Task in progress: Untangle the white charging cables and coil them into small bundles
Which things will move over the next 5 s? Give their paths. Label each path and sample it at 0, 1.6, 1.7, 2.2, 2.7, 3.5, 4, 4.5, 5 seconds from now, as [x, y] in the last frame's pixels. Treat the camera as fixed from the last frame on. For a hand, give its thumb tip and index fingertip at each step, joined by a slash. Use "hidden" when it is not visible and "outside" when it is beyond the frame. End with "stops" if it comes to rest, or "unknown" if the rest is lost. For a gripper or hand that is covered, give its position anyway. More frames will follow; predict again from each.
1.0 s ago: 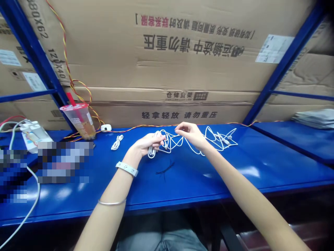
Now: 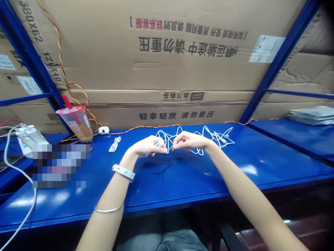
white charging cable: [153, 146] [162, 142] [163, 141] [167, 139] [169, 135] [188, 137] [189, 139] hidden hidden
white charging cable: [115, 144] [115, 144] [115, 144] [115, 144] [115, 144] [115, 144] [115, 144] [110, 142] [153, 136]
black twist tie: [171, 149] [176, 183] stops
left hand: [169, 152]/[165, 152] [160, 130]/[161, 134] [159, 132]/[161, 131] [169, 140]/[170, 133] [170, 141]/[169, 133] [145, 136]/[144, 133] [139, 142]/[140, 138] [122, 144]/[120, 138] [156, 137]/[154, 126]
right hand: [175, 149]/[173, 152] [163, 145]/[165, 144] [167, 143]/[167, 143] [165, 139]/[165, 139] [168, 135]/[169, 137] [236, 128]/[235, 129] unknown

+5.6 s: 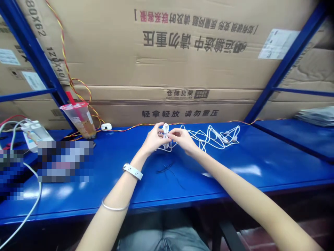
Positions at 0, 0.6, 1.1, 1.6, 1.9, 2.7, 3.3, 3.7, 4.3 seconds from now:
white charging cable: [165, 133] [166, 138] [164, 137] [158, 136] [156, 135] [153, 137] [157, 139] [161, 144] [161, 136]
black twist tie: hidden [166, 136] [168, 135] [167, 132] [167, 131] [171, 130] [169, 137] [168, 147] [171, 140]
left hand: [173, 140]/[168, 124] [169, 134]/[170, 131] [169, 134]/[166, 132] [169, 129]/[164, 129] [167, 125]/[160, 129] [167, 134]/[167, 135] [170, 142]/[169, 143] [168, 152]/[164, 154] [170, 139]/[168, 141]
right hand: [167, 134]/[168, 137] [167, 137]/[169, 138] [168, 137]/[169, 138] [169, 135]/[170, 138] [169, 135]/[171, 138] [175, 129]/[176, 131] [172, 134]/[169, 137] [172, 151]/[173, 153] [174, 142]/[176, 146]

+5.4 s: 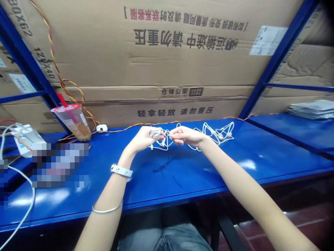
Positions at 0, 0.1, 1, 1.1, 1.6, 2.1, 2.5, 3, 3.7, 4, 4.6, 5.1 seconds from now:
white charging cable: [156, 134] [155, 134] [156, 142] [157, 145] [152, 137] [150, 136] [151, 137] [151, 136] [158, 139] [159, 138] [161, 140] [163, 136]
black twist tie: [168, 136] [167, 136] [166, 144] [167, 148] [170, 174] [169, 176] [171, 175] hidden hidden hidden hidden hidden
left hand: [165, 137]/[165, 138] [164, 137]/[165, 139] [162, 149]/[161, 151] [163, 153]/[163, 155] [162, 138]/[159, 141] [161, 137]/[159, 139] [160, 138]/[159, 140] [158, 125]/[163, 131] [161, 125]/[169, 129] [159, 122]/[172, 125] [161, 124]/[160, 125] [165, 129]/[164, 134]
right hand: [171, 137]/[175, 141] [171, 138]/[174, 141] [167, 147]/[169, 149] [168, 151]/[170, 153] [171, 171]/[171, 171] [173, 172]/[168, 173] [170, 174]/[170, 171] [160, 150]/[164, 150] [159, 139]/[160, 142] [160, 138]/[159, 137] [162, 140]/[161, 137] [164, 137]/[162, 132]

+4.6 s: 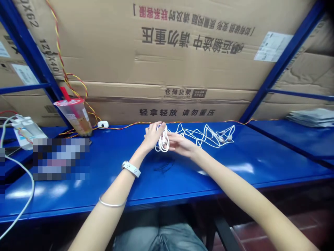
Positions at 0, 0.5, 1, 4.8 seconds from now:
white charging cable: [163, 139] [165, 136] [166, 123] hidden
tangled pile of white cables: [196, 136] [196, 136] [196, 136] [175, 132]
left hand: [164, 123]/[163, 125] [168, 128]/[166, 133] [143, 121]/[142, 122] [158, 139]/[148, 131]
right hand: [165, 139]/[163, 136] [166, 136]/[164, 131] [193, 121]/[196, 125] [195, 138]/[195, 126]

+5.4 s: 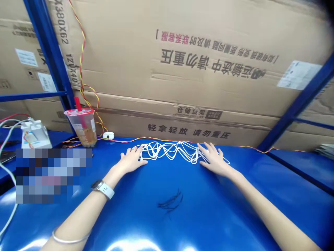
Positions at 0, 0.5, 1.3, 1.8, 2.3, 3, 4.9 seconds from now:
tangled pile of white cables: [174, 151] [170, 151] [174, 150] [174, 150] [181, 152] stops
white charging cable: hidden hidden hidden hidden hidden [185, 150] [193, 150]
left hand: [147, 160]/[143, 146] [144, 160]/[140, 148] [145, 155]/[142, 143] [146, 156]/[146, 147] [142, 147]/[143, 150] [144, 147]/[143, 151] [128, 131]/[129, 136]
right hand: [200, 159]/[198, 145] [200, 156]/[200, 145] [206, 152]/[203, 144] [206, 152]/[203, 146] [222, 151]/[217, 148] [226, 150]/[227, 151] unknown

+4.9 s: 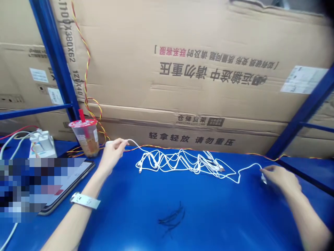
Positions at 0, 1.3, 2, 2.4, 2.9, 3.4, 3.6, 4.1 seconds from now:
white charging cable: [194, 160] [180, 196] [161, 158] [154, 163] [148, 170] [142, 164] [154, 161] [150, 160]
left hand: [129, 142]/[129, 146] [138, 143]/[141, 152] [158, 157]/[160, 158] [149, 149]/[151, 157] [148, 148]/[144, 148] [145, 150]/[142, 152] [158, 161]/[157, 159] [148, 152]/[147, 161]

